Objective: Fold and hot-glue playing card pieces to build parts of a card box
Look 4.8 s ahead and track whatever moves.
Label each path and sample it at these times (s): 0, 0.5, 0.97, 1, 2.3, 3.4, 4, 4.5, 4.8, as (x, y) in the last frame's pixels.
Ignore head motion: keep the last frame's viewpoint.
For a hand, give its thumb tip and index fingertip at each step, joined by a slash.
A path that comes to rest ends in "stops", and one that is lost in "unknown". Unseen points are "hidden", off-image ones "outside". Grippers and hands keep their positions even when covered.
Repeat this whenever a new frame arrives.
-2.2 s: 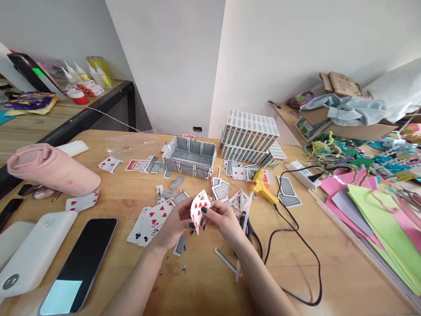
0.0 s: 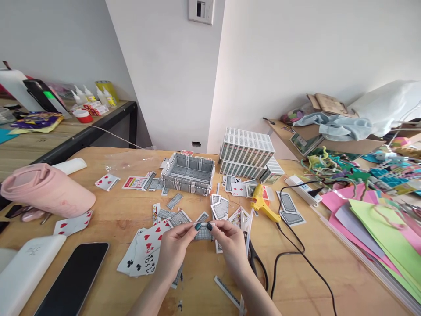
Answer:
red hearts playing card with patterned back: (203, 232) (204, 232) (204, 233) (205, 233) (194, 236) (196, 233) (199, 238) stops
left hand: (199, 227)/(200, 222) (198, 227)/(200, 222) (199, 228)/(200, 222) (199, 228)/(200, 222) (197, 227)/(199, 225) (196, 229)/(187, 242) (198, 233)/(189, 246) (200, 229)/(193, 243) (198, 227)/(193, 242)
right hand: (210, 226)/(209, 228) (211, 226)/(209, 228) (211, 226)/(210, 229) (211, 226)/(210, 229) (201, 239)/(201, 246) (203, 237)/(204, 243) (204, 239)/(206, 241) (205, 237)/(210, 241) (205, 238)/(210, 242)

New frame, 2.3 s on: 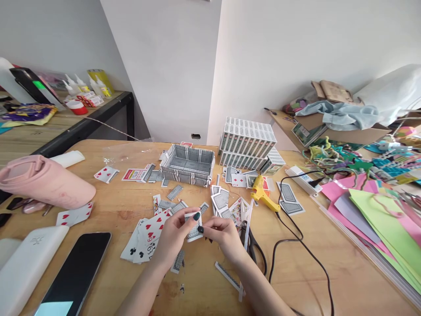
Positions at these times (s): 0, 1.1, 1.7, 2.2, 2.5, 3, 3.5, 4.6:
red hearts playing card with patterned back: (194, 226) (195, 223) (199, 227) (201, 226) (201, 228) (200, 229) (198, 231) (206, 220)
left hand: (197, 216)/(198, 215) (195, 219)/(187, 231) (198, 222)/(189, 235) (199, 219)/(193, 232) (197, 217)/(193, 231) (194, 218)/(189, 235) (193, 218)/(184, 234) (201, 220)/(197, 237)
right hand: (200, 228)/(201, 235) (202, 226)/(203, 232) (203, 228)/(206, 230) (204, 226)/(209, 230) (204, 227)/(210, 231) (205, 228)/(209, 232) (204, 231)/(206, 231) (210, 220)/(214, 224)

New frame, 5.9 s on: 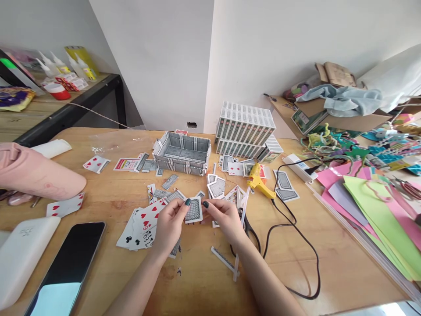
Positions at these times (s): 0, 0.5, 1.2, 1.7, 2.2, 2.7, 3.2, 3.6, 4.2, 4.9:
red hearts playing card with patterned back: (193, 210) (191, 220) (198, 211) (201, 208) (200, 209) (199, 210) (198, 208) (197, 212) (201, 211) (199, 214)
left hand: (190, 203)/(186, 214) (187, 207)/(180, 222) (193, 209)/(186, 225) (194, 216)/(188, 231) (193, 219)/(188, 233) (192, 214)/(185, 227) (191, 212)/(198, 210) (190, 214)/(198, 213) (195, 216)/(203, 212) (193, 214)/(193, 227)
right hand: (205, 205)/(199, 206) (199, 216)/(200, 220) (204, 206)/(207, 214) (209, 205)/(210, 211) (207, 205)/(208, 211) (207, 205)/(207, 211) (209, 207)/(204, 207) (207, 213)/(203, 214) (210, 209)/(206, 211) (210, 209)/(209, 211)

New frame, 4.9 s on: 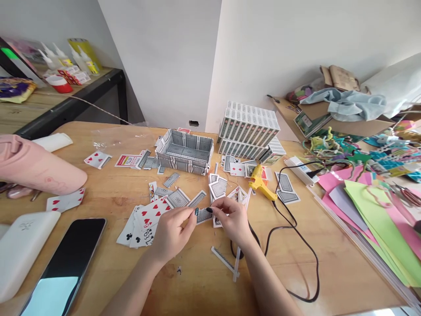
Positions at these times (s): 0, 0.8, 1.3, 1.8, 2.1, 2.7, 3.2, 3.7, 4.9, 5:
red hearts playing card with patterned back: (203, 214) (198, 195) stops
red hearts playing card with patterned back: (154, 211) (158, 206) (181, 205) (203, 208) (200, 211) (193, 209) (203, 212) (202, 213) (204, 217) (203, 220)
left hand: (195, 213)/(195, 226) (158, 211)/(157, 197) (184, 211)/(182, 190) (188, 210)/(190, 199) (206, 228)/(204, 202) (198, 208)/(196, 203) (196, 209)/(197, 200) (195, 208)/(195, 202) (196, 210)/(196, 211) (197, 212)/(197, 215)
right hand: (212, 208)/(211, 210) (217, 202)/(212, 199) (205, 208)/(199, 204) (213, 202)/(211, 202) (203, 213)/(202, 211) (199, 217)/(203, 210) (209, 208)/(207, 206) (208, 207)/(207, 208) (206, 210)/(206, 212) (204, 215)/(205, 217)

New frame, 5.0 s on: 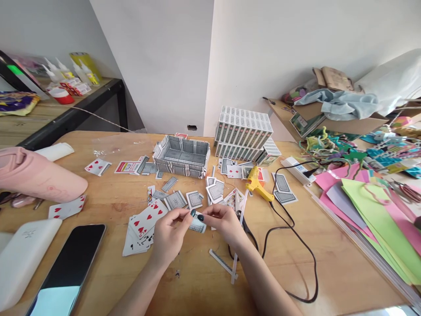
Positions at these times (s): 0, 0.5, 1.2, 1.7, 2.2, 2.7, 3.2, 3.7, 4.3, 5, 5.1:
red hearts playing card with patterned back: (197, 223) (194, 215) (191, 216) (185, 219) (189, 220) (196, 211) (196, 212) (196, 212) (201, 213) stops
left hand: (193, 215)/(194, 218) (193, 210)/(195, 208) (189, 210)/(184, 220) (180, 208)/(178, 224) (186, 207)/(188, 214) (188, 214)/(190, 220) (188, 214)/(193, 214) (186, 212)/(190, 212) (196, 222)/(199, 229) (194, 219)/(203, 215) (194, 220)/(202, 216)
right hand: (200, 218)/(201, 220) (200, 216)/(201, 221) (197, 217)/(199, 221) (189, 225)/(191, 228) (190, 224)/(196, 229) (204, 211)/(205, 194) (205, 213)/(200, 214) (206, 217)/(197, 212) (210, 210)/(204, 213) (207, 213)/(204, 212) (206, 214)/(204, 214)

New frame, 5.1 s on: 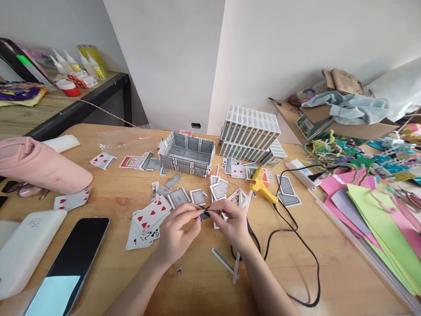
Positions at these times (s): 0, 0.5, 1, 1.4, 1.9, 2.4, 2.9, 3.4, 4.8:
red hearts playing card with patterned back: (205, 212) (203, 216) (203, 216) (204, 221) (196, 218) (200, 206) (201, 213) (202, 218) (199, 217)
left hand: (199, 217)/(207, 214) (196, 215)/(200, 218) (196, 214)/(199, 219) (195, 215)/(194, 224) (192, 206)/(188, 217) (192, 209)/(191, 212) (193, 211)/(196, 212) (196, 213)/(196, 219) (193, 208)/(189, 217)
right hand: (210, 212)/(208, 213) (209, 215)/(204, 213) (206, 214)/(203, 213) (205, 215)/(200, 216) (205, 213)/(205, 219) (210, 206)/(209, 209) (203, 212)/(206, 208) (206, 212)/(206, 212) (204, 215)/(206, 222)

